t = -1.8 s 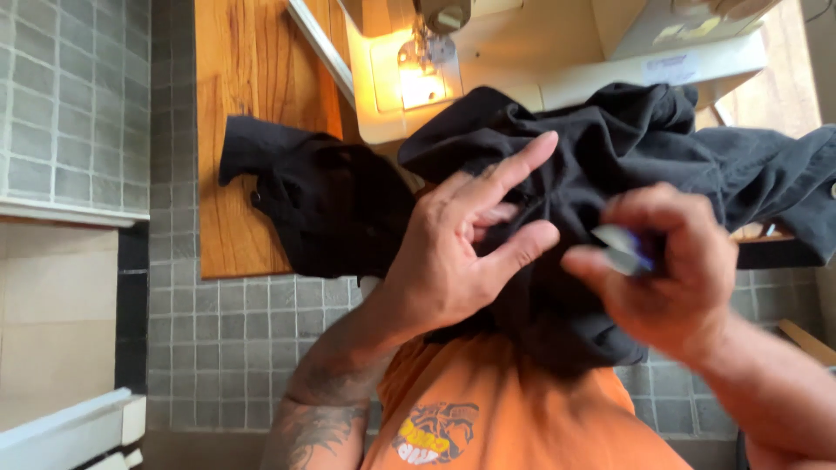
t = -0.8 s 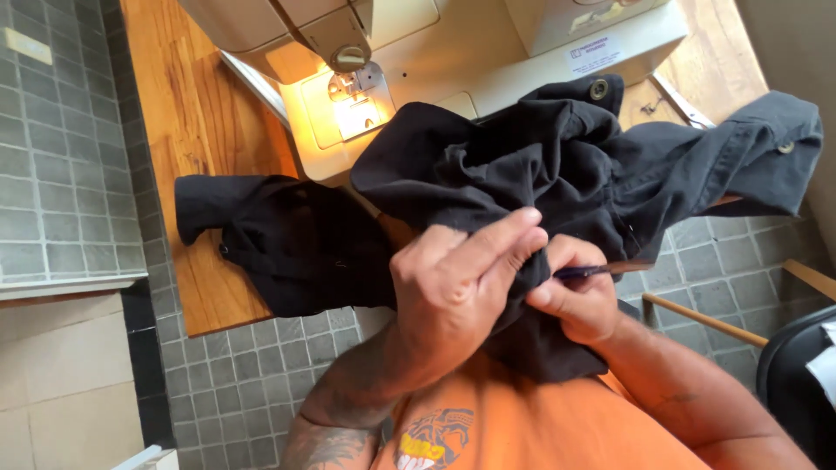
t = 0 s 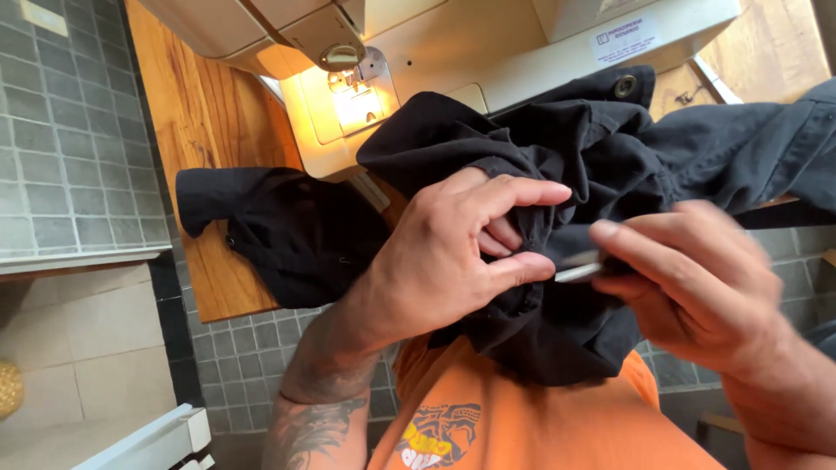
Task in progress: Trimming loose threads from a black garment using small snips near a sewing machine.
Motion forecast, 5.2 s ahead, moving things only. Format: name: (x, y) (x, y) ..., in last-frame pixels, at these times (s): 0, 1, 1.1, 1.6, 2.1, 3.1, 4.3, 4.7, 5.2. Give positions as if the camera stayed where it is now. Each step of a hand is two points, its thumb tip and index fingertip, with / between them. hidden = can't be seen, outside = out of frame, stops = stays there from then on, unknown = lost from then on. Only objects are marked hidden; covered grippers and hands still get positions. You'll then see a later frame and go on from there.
black button-up shirt: (555, 215) (551, 220) (550, 222) (552, 223) (553, 227) (560, 228) (560, 234) (550, 212) (563, 223)
small blue thread snips: (598, 269) (575, 239) (572, 238) (604, 228) (583, 242) (582, 251) (630, 191) (654, 185) (711, 217)
left hand: (550, 274)/(561, 197) (550, 276)/(576, 205) (548, 274)/(580, 203) (544, 276)/(592, 203) (544, 281)/(595, 203) (543, 294)/(588, 200) (530, 274)/(565, 212) (530, 249)/(527, 226) (527, 289)/(554, 268)
right hand: (604, 276)/(600, 228) (588, 230)/(581, 215) (588, 231)/(579, 216) (619, 229)/(606, 202) (596, 239)/(589, 217) (594, 252)/(591, 226) (615, 228)/(613, 137) (583, 190)/(601, 197) (609, 198)/(636, 252)

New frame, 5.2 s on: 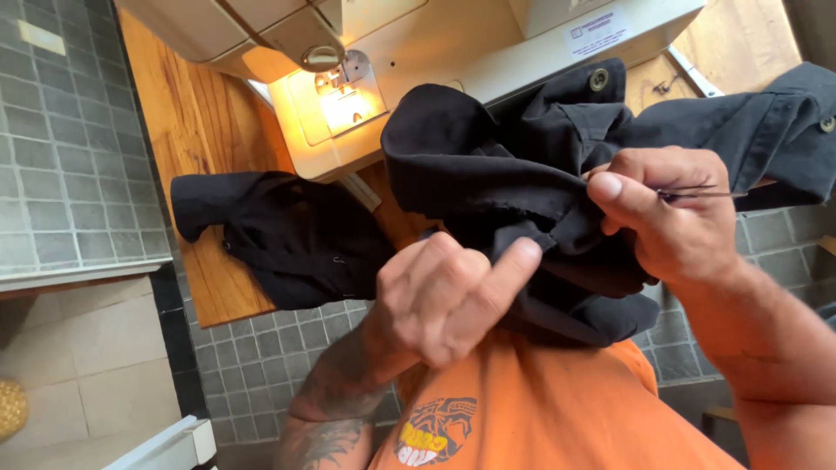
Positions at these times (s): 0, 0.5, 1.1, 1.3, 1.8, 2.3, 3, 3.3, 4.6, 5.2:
black button-up shirt: (542, 206) (532, 199) (519, 200) (521, 190) (528, 193) (533, 190) (522, 180) (528, 179) (534, 187) (538, 210)
small blue thread snips: (686, 195) (605, 233) (608, 240) (587, 254) (556, 255) (553, 251) (549, 245) (546, 243) (524, 223) (573, 206)
left hand: (507, 270)/(532, 249) (509, 273)/(503, 272) (513, 278)/(496, 278) (502, 257)/(494, 273) (505, 269)/(492, 284) (511, 268)/(497, 281) (503, 261)/(495, 276) (505, 260)/(494, 276) (479, 166)/(494, 161) (515, 241)/(493, 229)
right hand: (587, 181)/(617, 233) (554, 204)/(579, 243) (608, 256)/(592, 206) (595, 263)/(598, 219) (571, 253)/(560, 229) (560, 242)/(534, 223) (570, 241)/(555, 216) (567, 226)/(558, 215) (477, 242)/(509, 217) (567, 268)/(562, 271)

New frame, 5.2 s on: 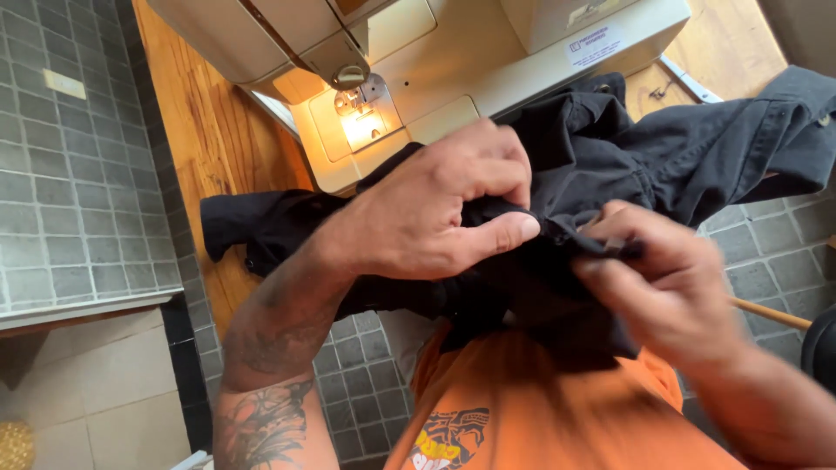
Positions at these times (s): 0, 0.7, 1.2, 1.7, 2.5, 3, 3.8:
black button-up shirt: (555, 202) (583, 230) (580, 206) (584, 200) (593, 226) (594, 207) (595, 204)
small blue thread snips: (585, 203) (649, 176) (695, 273) (821, 16) (640, 150) (670, 189) (616, 229)
left hand: (539, 227)/(516, 220) (570, 255)/(540, 253) (562, 202)/(542, 208) (540, 188)/(540, 200) (587, 238)/(563, 241) (573, 230)/(545, 234) (578, 246)/(547, 246)
right hand: (585, 260)/(581, 263) (606, 163)/(606, 154) (670, 274)/(647, 264) (777, 34)/(811, 56) (604, 166)/(622, 174) (670, 200)/(653, 172) (655, 238)/(628, 203)

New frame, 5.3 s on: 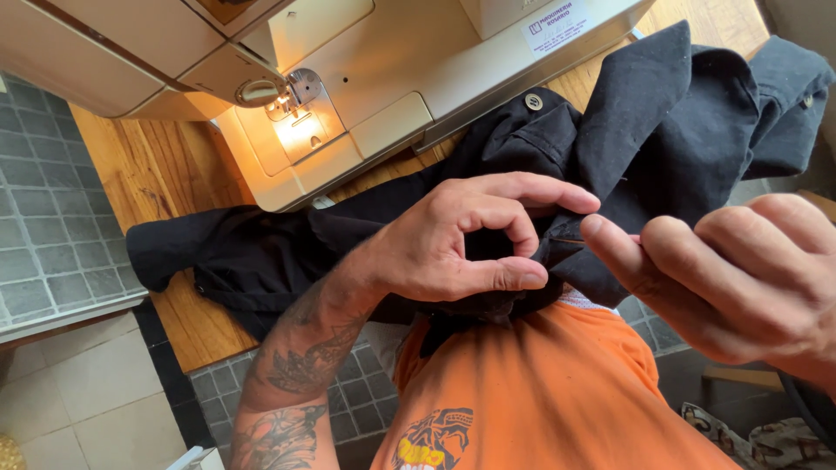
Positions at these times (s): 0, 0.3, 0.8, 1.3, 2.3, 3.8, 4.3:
black button-up shirt: (559, 225) (561, 227) (556, 226) (544, 230) (534, 233) (519, 217) (522, 212)
small blue thread snips: (575, 242) (576, 242) (578, 242) (612, 201) (632, 143) (581, 112) (596, 211)
left hand: (544, 277)/(509, 274) (547, 282)/(514, 275) (538, 276)/(499, 274) (527, 239)/(503, 232) (494, 223)/(514, 220) (472, 206)/(469, 227) (519, 227)/(486, 215)
right hand: (634, 251)/(593, 214) (592, 249)/(585, 217) (627, 238)/(592, 208) (560, 220)/(561, 223) (567, 158)/(563, 166) (564, 149)/(573, 98) (605, 231)/(609, 171)

